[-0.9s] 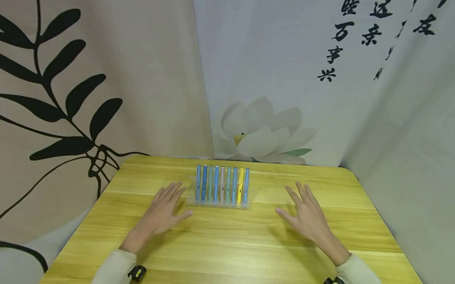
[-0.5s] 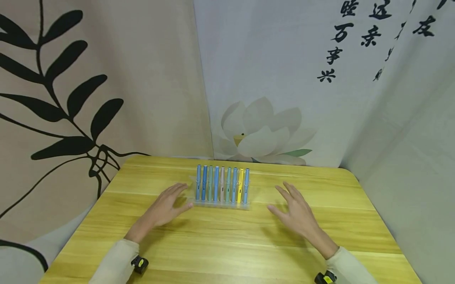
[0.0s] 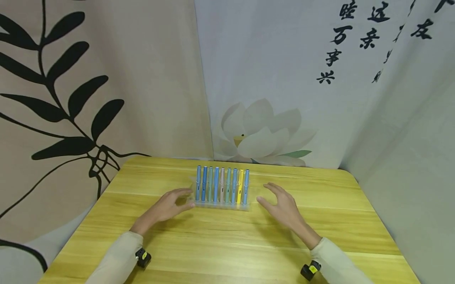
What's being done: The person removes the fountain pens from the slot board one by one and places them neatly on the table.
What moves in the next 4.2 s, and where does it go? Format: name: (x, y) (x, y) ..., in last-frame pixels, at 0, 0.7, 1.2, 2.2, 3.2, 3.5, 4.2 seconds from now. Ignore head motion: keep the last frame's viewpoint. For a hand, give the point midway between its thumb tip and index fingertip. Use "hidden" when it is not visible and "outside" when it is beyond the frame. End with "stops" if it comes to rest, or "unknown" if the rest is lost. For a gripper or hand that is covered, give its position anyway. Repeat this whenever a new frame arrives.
blue fountain pen: (246, 187) (246, 187) (246, 187) (246, 186) (261, 186) (266, 188) (277, 199)
right hand: (256, 190) (245, 188) (241, 186) (242, 185) (256, 184) (262, 187) (272, 196)

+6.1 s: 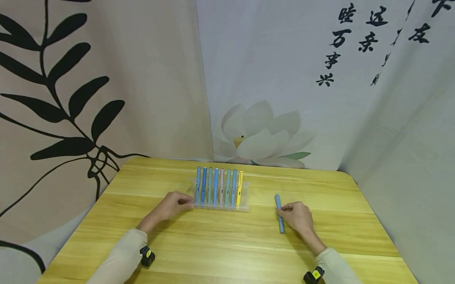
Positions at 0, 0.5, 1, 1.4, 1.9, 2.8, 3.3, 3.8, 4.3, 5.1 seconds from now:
yellow fountain pen: (240, 189) (240, 189) (240, 189) (240, 189) (240, 189) (239, 189) (241, 186) (248, 186) (260, 187) (279, 195)
right hand: (274, 211) (273, 200) (257, 193) (246, 192) (237, 191) (234, 194) (235, 189) (242, 189) (254, 189) (273, 197)

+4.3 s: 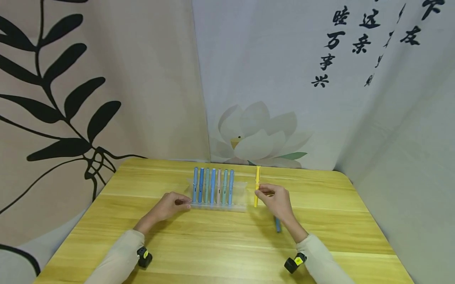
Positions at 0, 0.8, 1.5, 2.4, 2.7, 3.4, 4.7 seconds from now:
yellow fountain pen: (257, 186) (275, 195) (285, 203) (283, 210) (283, 212) stops
right hand: (251, 189) (270, 197) (281, 205) (279, 212) (279, 213) (278, 208) (233, 193)

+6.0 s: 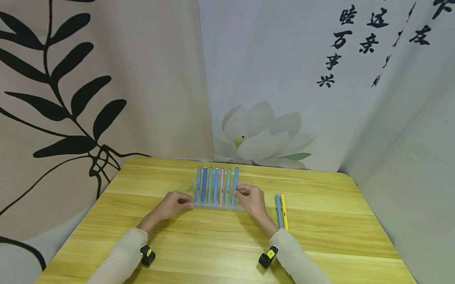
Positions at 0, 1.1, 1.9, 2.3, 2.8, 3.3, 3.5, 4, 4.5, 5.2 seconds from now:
blue fountain pen: (235, 187) (251, 185) (276, 192) (286, 199) (295, 208) (295, 212) (294, 213) (293, 214) stops
right hand: (230, 189) (246, 188) (270, 194) (282, 201) (290, 208) (290, 212) (290, 212) (288, 214) (287, 207) (263, 196)

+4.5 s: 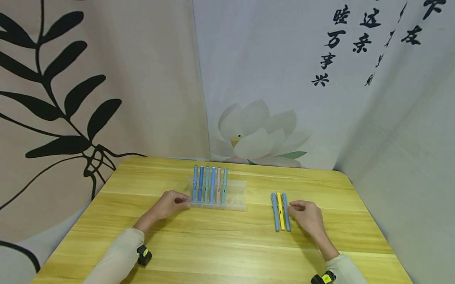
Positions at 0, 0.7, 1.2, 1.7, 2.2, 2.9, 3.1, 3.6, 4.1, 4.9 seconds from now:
pale green fountain pen: (225, 186) (225, 186) (225, 186) (225, 186) (225, 186) (224, 187) (225, 185) (227, 183) (238, 184) (260, 186)
right hand: (283, 205) (259, 195) (236, 193) (227, 192) (220, 189) (219, 190) (220, 188) (222, 185) (232, 187) (256, 189)

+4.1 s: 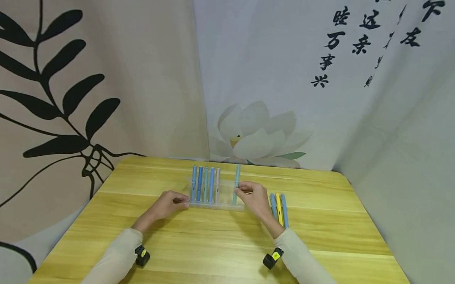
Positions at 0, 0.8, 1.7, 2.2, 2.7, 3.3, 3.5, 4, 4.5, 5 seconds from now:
pale green fountain pen: (237, 185) (260, 187) (288, 190) (295, 198) (295, 207) (293, 211) stops
right hand: (231, 187) (255, 190) (281, 193) (289, 200) (290, 207) (288, 211) (288, 211) (289, 204) (274, 192) (250, 191)

